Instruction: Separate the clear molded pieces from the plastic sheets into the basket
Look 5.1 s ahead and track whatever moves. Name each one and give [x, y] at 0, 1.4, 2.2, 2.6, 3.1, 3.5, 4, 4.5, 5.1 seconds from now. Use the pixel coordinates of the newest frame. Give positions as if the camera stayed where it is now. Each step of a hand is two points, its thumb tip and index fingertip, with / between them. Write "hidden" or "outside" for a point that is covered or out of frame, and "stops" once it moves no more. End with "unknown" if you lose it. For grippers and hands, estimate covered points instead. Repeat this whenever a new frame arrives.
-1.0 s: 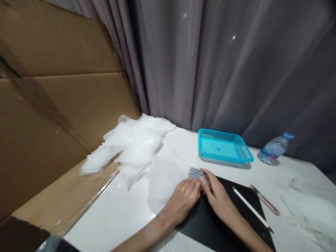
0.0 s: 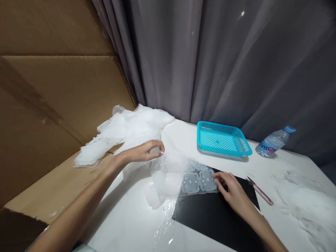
clear molded plastic sheet: [189, 177] [190, 176] [197, 184] [209, 175] [210, 178] [215, 186] [216, 177] [227, 184] [213, 198]
thin translucent plastic sheet: hidden [163, 165] [159, 168] [152, 166] [150, 164] [153, 177] [158, 170] [151, 163] [151, 167]
left hand: [162, 154]/[163, 154] [175, 155]/[171, 160] [177, 167]/[175, 169] [171, 163]/[166, 170] [171, 161]/[166, 164] [175, 177]/[174, 176] [175, 168]/[168, 170] [171, 153]/[170, 159] [160, 160]/[162, 154]
right hand: [216, 180]/[213, 180] [173, 157]/[171, 155] [184, 168]/[183, 168] [188, 174]/[186, 178] [192, 182]/[194, 189] [195, 173]/[193, 175] [196, 174]/[198, 181] [196, 188]/[193, 190] [174, 210]/[181, 203]

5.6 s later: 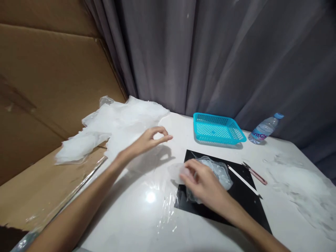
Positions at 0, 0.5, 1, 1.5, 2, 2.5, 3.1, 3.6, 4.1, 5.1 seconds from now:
clear molded plastic sheet: [216, 175] [216, 175] [216, 175] [216, 175] [216, 175] [216, 175] [216, 175] [216, 175] [219, 170] [212, 164]
white craft knife: [243, 181] [243, 181] [243, 181] [243, 181] [243, 181] [243, 181] [243, 181] [243, 181] [243, 181] [234, 168]
frosted molded plastic piece: [185, 175] [219, 174] [229, 170] [226, 172] [219, 167] [221, 181] [230, 187] [232, 186] [302, 166] hidden
left hand: [172, 138]/[168, 141] [221, 172]/[216, 172] [216, 175]/[225, 171] [219, 171]/[213, 157] [213, 166]/[204, 162] [219, 181]/[219, 182] [224, 183]/[224, 186] [223, 182]/[225, 187] [215, 185]/[215, 170] unknown
right hand: [182, 175]/[182, 175] [229, 175]/[223, 175] [234, 176]/[228, 169] [238, 174]/[232, 161] [229, 181]/[226, 171] [233, 185]/[234, 177] [237, 188]/[244, 178] [238, 195]/[250, 182] [315, 166]/[326, 161] unknown

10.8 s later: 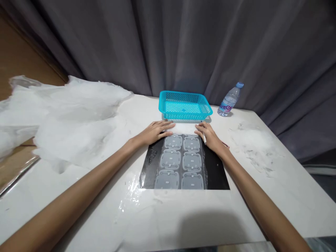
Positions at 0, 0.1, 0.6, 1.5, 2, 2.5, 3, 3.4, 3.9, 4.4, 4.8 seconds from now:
white craft knife: [204, 137] [204, 137] [203, 135] [202, 135] [204, 154] [208, 171] [225, 189] [220, 154] [215, 156] [212, 156] [212, 155]
left hand: [172, 132]/[176, 124] [172, 130]/[175, 125] [174, 129]/[175, 124] [174, 130]/[175, 124] [179, 168]/[188, 146] [181, 206]/[191, 156] [185, 199]/[190, 172] [194, 159]/[194, 147] [193, 157]/[190, 143] [192, 159]/[193, 146] [192, 158]/[193, 144]
right hand: [196, 131]/[193, 128] [195, 129]/[193, 128] [196, 126]/[193, 126] [198, 126]/[194, 126] [194, 146]/[192, 141] [194, 163]/[192, 154] [200, 171]/[202, 173] [200, 150]/[200, 150] [200, 153]/[198, 155] [198, 153]/[195, 154] [198, 152]/[194, 153]

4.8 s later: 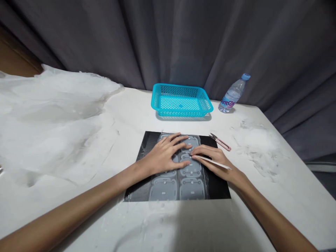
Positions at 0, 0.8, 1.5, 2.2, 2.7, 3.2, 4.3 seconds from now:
white craft knife: [213, 162] [220, 162] [209, 169] [212, 166] [212, 157] [213, 157] [205, 155]
left hand: [189, 163]/[190, 147] [190, 164]/[190, 146] [191, 162]/[189, 137] [189, 136]/[186, 146] [194, 147]/[189, 140] [193, 149]/[188, 142] [169, 160]/[170, 147]
right hand: [196, 158]/[192, 158] [202, 158]/[196, 159] [195, 158]/[186, 150] [194, 155]/[183, 147] [196, 148]/[193, 150] [196, 149]/[195, 151] [182, 149]/[181, 153]

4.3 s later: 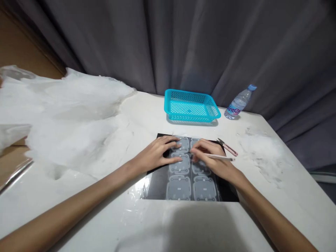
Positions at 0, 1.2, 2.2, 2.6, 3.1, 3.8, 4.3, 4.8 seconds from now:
white craft knife: [218, 157] [199, 164] [213, 143] [193, 141] [200, 139] [196, 142] [189, 138] [215, 155]
clear molded square piece: [180, 146] [180, 146] [178, 142] [180, 144] [181, 146] [182, 153] [178, 152] [181, 149]
left hand: [181, 160]/[182, 148] [181, 161]/[181, 141] [183, 144]/[173, 146] [178, 151]/[174, 144] [183, 141]/[183, 146] [185, 151]/[179, 147] [185, 166]/[185, 172] [185, 154]/[185, 150]
right hand: [196, 149]/[193, 154] [183, 159]/[179, 157] [190, 143]/[183, 144] [184, 134]/[180, 136] [182, 137]/[184, 142] [179, 142]/[179, 145] [187, 132]/[187, 137] [191, 151]/[189, 148]

